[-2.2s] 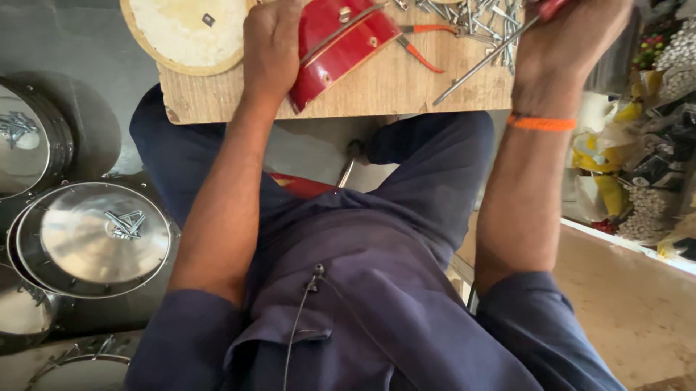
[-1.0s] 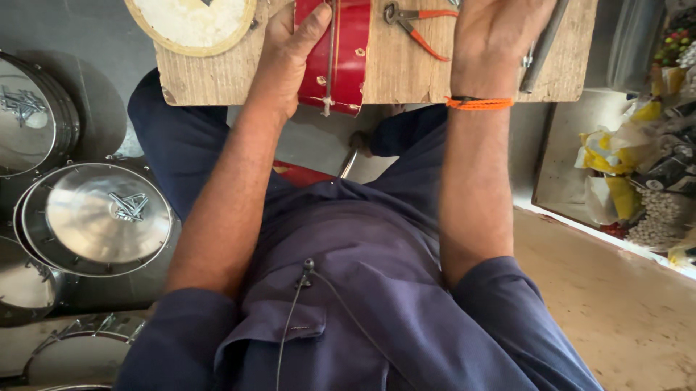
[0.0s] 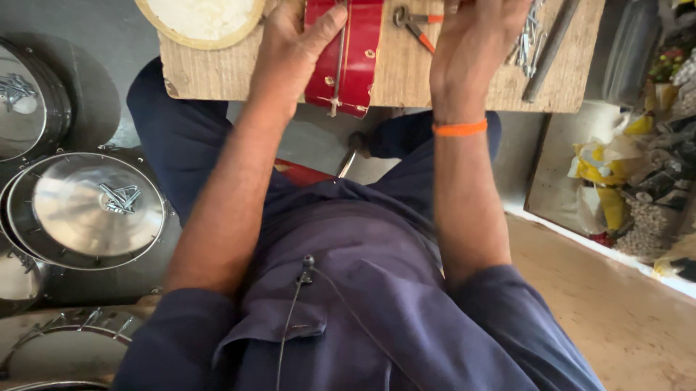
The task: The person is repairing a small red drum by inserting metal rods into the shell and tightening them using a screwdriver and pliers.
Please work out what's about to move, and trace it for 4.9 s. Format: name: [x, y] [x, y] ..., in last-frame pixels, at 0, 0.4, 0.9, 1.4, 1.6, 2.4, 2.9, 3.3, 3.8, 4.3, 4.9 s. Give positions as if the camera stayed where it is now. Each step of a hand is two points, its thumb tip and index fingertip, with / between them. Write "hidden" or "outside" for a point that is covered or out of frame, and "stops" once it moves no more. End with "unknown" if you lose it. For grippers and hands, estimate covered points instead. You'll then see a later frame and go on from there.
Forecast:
red drum shell: [341, 54] [344, 27] [351, 34] [355, 37] [356, 42] [352, 38] [353, 39] [335, 59] [372, 78] [399, 54] [343, 68]
red-handled screwdriver: hidden [418, 25] [401, 14] [399, 18] [399, 21] [389, 14] [485, 83] [430, 92] hidden hidden [415, 61]
left hand: [342, 13]/outside [382, 64]/outside [367, 72]/outside [359, 78]/outside [357, 81]/outside [354, 77]/outside [356, 74]/outside [263, 60]/[298, 58] [321, 114]/[342, 85] [308, 69]/[322, 67] [348, 75]/[349, 72]

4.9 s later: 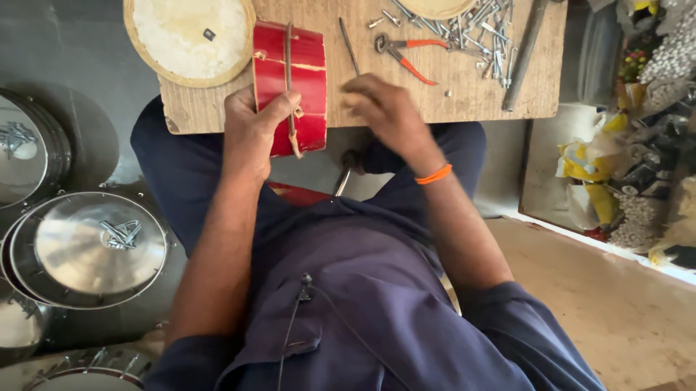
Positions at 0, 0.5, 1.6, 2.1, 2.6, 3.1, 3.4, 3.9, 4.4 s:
red drum shell: [289, 87] [274, 77] [269, 74] [270, 75] [280, 77] [289, 76] [309, 69] stops
orange-handled pliers: [406, 53] [391, 47] [402, 68] [401, 79] [401, 69] [386, 67] stops
short metal eye bolt: [375, 22] [375, 22] [375, 22] [375, 22] [375, 22] [383, 23] [337, 72] [303, 81] [302, 81]
left hand: [293, 93]/[296, 90] [255, 62]/[274, 81] [248, 62]/[267, 78] [248, 63]/[266, 83] [248, 56]/[274, 78] [256, 52]/[278, 76] [289, 56]/[312, 79] [291, 58]/[319, 72] [304, 56]/[323, 73]
right hand: [351, 101]/[349, 94] [400, 67]/[401, 39] [407, 82]/[413, 60] [409, 83]/[413, 73] [411, 62]/[412, 47] [384, 32]/[386, 21] [367, 70]/[369, 60] [339, 80]/[334, 70] [331, 84]/[341, 76]

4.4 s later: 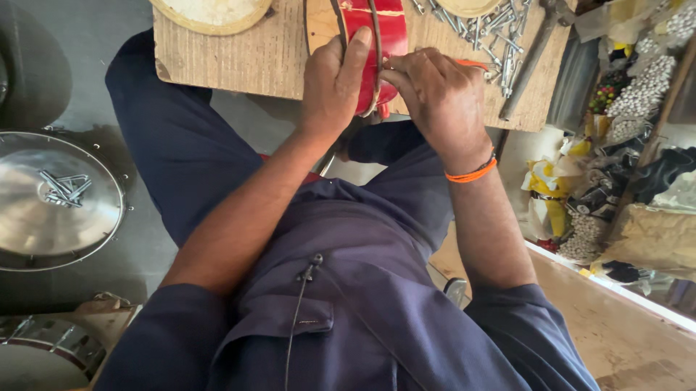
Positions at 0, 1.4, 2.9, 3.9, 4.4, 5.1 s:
red drum shell: [359, 52] [366, 55] [372, 54] [380, 53] [390, 52] [387, 53]
short metal eye bolt: [385, 63] hidden [399, 97] [414, 92] stops
small square metal nut: [428, 62] [428, 62] [428, 62] [449, 64] [408, 82] [366, 69]
left hand: [363, 35]/[370, 58] [399, 63]/[392, 77] [387, 61]/[389, 74] [399, 61]/[399, 70] [394, 95]/[399, 79] [361, 64]/[362, 68]
right hand: [386, 71]/[400, 65] [408, 94]/[406, 107] [396, 105]/[408, 106] [444, 60]/[453, 57] [403, 88]/[413, 80] [401, 96]/[420, 78]

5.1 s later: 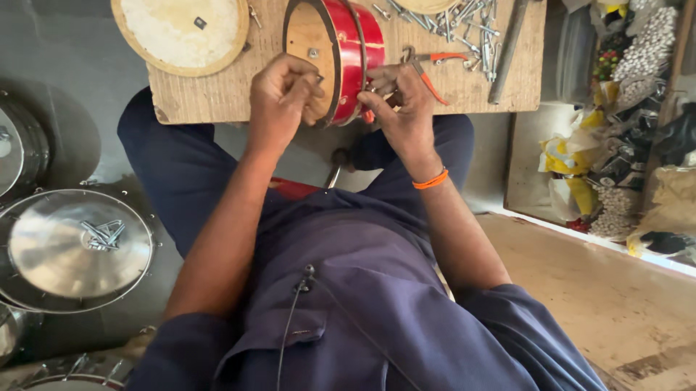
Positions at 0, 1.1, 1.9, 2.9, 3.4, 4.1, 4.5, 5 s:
red drum shell: [334, 60] [328, 60] [343, 45] [336, 69] [340, 67] [335, 62] [337, 73] [329, 65]
left hand: [314, 74]/[317, 77] [351, 86]/[357, 74] [342, 79]/[355, 79] [351, 101]/[346, 91] [350, 97]/[345, 91] [351, 96]/[345, 85] [360, 106]/[359, 91] [355, 109]/[346, 97]
right hand: [360, 96]/[374, 76] [368, 100]/[370, 85] [381, 86]/[380, 77] [354, 99]/[357, 108] [360, 96]/[360, 106] [350, 99]/[350, 112] [357, 113]/[366, 111] [356, 112]/[359, 124]

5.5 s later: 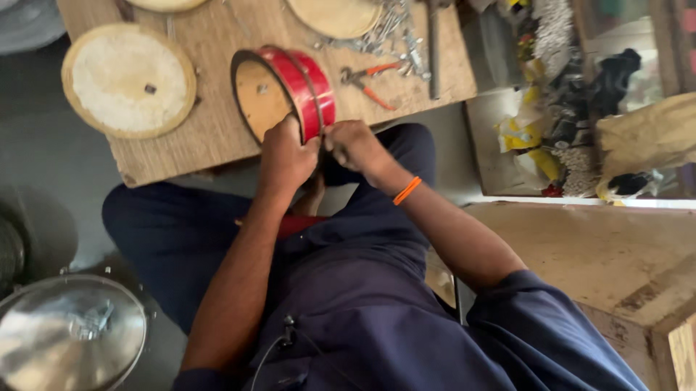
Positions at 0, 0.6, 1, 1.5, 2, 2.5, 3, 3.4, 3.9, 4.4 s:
red drum shell: [283, 96] [282, 93] [295, 97] [288, 105] [290, 107] [288, 105] [239, 118] [226, 126] [240, 136] [252, 131]
red-handled screwdriver: [333, 137] [333, 137] [333, 137] [333, 137] [333, 137] [333, 137] [333, 137] [295, 90] [301, 133] [301, 127]
short metal eye bolt: hidden [330, 127] [335, 140] [332, 129] [333, 132] [331, 130] [250, 100] [230, 113] [235, 104] hidden
left hand: [316, 131]/[306, 119] [323, 130]/[313, 114] [323, 137]/[316, 120] [325, 134]/[316, 118] [323, 134]/[317, 120] [323, 134]/[317, 118] [248, 114]/[240, 96] [217, 117]/[216, 102] [206, 99]/[225, 116] [217, 92]/[222, 128]
right hand: [326, 131]/[329, 147] [333, 128]/[342, 128] [330, 138]/[330, 146] [340, 132]/[345, 130] [337, 137]/[343, 130] [334, 122]/[334, 143] [357, 111]/[362, 105] [311, 97]/[311, 81] [341, 108]/[345, 96] [337, 103]/[336, 87]

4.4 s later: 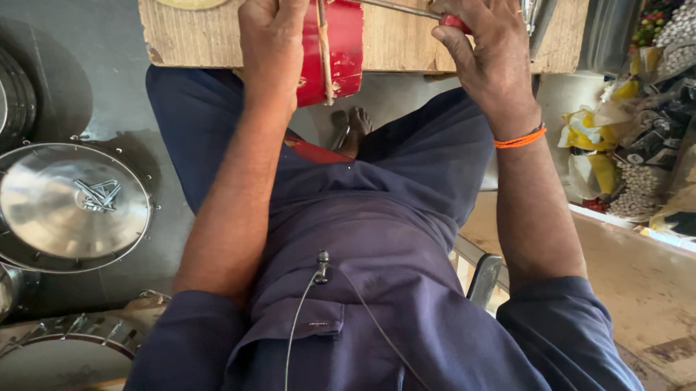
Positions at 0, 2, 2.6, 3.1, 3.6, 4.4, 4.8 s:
red drum shell: [324, 46] [363, 93] [390, 67] [377, 98] [394, 72] [372, 49] [402, 31]
red-handled screwdriver: [430, 15] [275, 39] [383, 52] [456, 62] [478, 74] [428, 114] [407, 155]
short metal eye bolt: hidden hidden [416, 68] [400, 116] [418, 72] [406, 5] [426, 27]
left hand: outside/[291, 32] [367, 83]/[367, 50] [390, 104]/[391, 68] [362, 134]/[383, 88] [393, 103]/[397, 58] [382, 48]/[382, 18] [403, 61]/[386, 36]
right hand: [439, 35]/[446, 11] [268, 55]/[258, 11] unknown

